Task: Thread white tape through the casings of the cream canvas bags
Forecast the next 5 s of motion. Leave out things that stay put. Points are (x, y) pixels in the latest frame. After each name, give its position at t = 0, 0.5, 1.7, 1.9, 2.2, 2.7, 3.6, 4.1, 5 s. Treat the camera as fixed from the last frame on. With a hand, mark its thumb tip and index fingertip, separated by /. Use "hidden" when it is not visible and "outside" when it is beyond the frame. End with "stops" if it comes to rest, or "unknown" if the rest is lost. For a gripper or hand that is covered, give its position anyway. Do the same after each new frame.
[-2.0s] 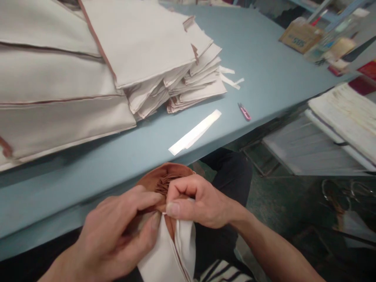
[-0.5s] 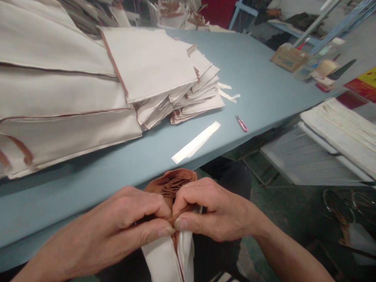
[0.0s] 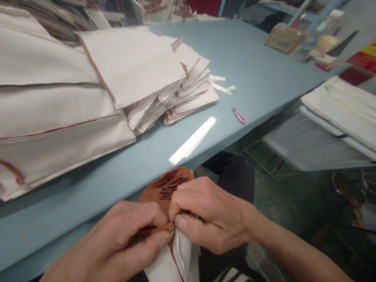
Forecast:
cream canvas bag with brown lining: (170, 239) (179, 238) (173, 239) (175, 239) (176, 239) (175, 244) (162, 245) (164, 242) (183, 239)
right hand: (180, 221)/(184, 233) (183, 217)/(184, 231) (150, 234)/(182, 225) (157, 232)/(183, 227) (168, 218)/(184, 223) (172, 216)/(189, 232) (143, 241)/(180, 243) (147, 225)/(177, 233) (170, 211)/(188, 211)

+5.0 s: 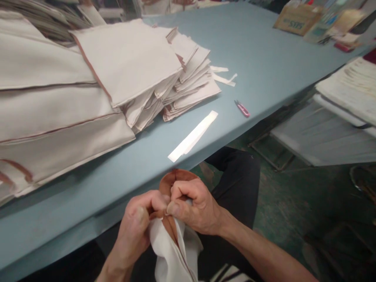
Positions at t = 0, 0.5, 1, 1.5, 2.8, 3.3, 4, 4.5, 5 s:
cream canvas bag with brown lining: (175, 237) (172, 280) outside outside (131, 260) (147, 227) (164, 207) (165, 203) (173, 201)
left hand: (151, 202)/(156, 228) (149, 243)/(141, 259) unknown
right hand: (160, 209)/(183, 209) (144, 253)/(176, 228) unknown

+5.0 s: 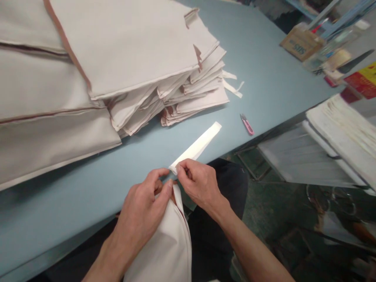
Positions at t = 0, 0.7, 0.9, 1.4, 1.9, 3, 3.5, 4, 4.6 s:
cream canvas bag with brown lining: (164, 241) (171, 244) (169, 243) (167, 219) (168, 213) (146, 258) outside outside outside
white tape strip: (196, 147) (197, 147) (194, 149) (209, 129) (222, 115) (200, 211) (136, 249) (120, 276) hidden
left hand: (170, 182)/(170, 176) (170, 182)/(171, 173) (167, 185)/(171, 175) (167, 179)/(169, 176) (173, 179)/(170, 176) (155, 184)/(155, 163) (143, 242)/(156, 239) (146, 248)/(151, 250) (150, 260)/(148, 259)
right hand: (179, 168)/(178, 176) (180, 167)/(179, 174) (193, 154)/(191, 165) (235, 99)/(229, 104) (259, 73)/(252, 78) unknown

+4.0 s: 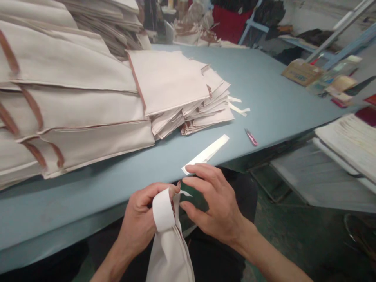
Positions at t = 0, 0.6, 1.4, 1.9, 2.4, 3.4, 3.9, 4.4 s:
cream canvas bag with brown lining: (170, 249) (174, 252) (171, 246) (173, 248) (173, 251) (171, 241) (171, 249) (168, 248)
white tape strip: (163, 208) (160, 210) (173, 222) (176, 222) (177, 226) (174, 250) (182, 255) (177, 258)
left hand: (179, 195)/(180, 198) (181, 198)/(179, 204) (139, 202)/(154, 226) (166, 218)/(174, 224) (170, 215)/(173, 227) (169, 209)/(161, 226) (171, 214)/(169, 227) (168, 218)/(148, 233)
right hand: (189, 195)/(184, 184) (165, 203)/(164, 212) (174, 217)/(178, 228) (179, 215)/(179, 229) (178, 215)/(178, 230) (180, 278)/outside (175, 231)/(175, 204) (156, 230)/(178, 217)

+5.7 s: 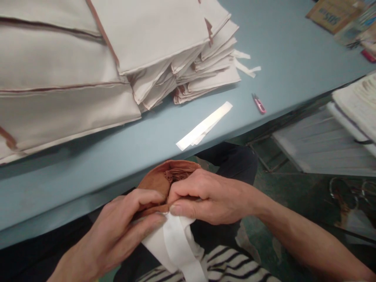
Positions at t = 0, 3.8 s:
left hand: (159, 214)/(163, 204) (56, 143)/(69, 126)

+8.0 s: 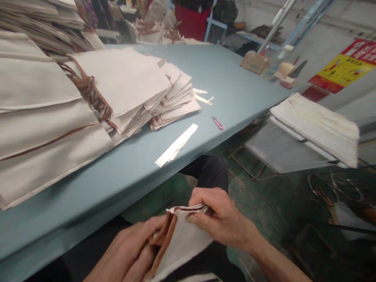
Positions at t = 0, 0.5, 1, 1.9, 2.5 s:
cream canvas bag with brown lining: (179, 237) (173, 205) (171, 224) (159, 237) (172, 190)
left hand: (157, 229)/(166, 214) (153, 206)/(155, 222) (165, 234)/(164, 252) (160, 242)/(167, 255) (176, 192)/(178, 205)
right hand: (182, 215)/(190, 220) (170, 200)/(174, 209) (171, 244)/(179, 235) (165, 239)/(173, 244) (178, 194)/(181, 197)

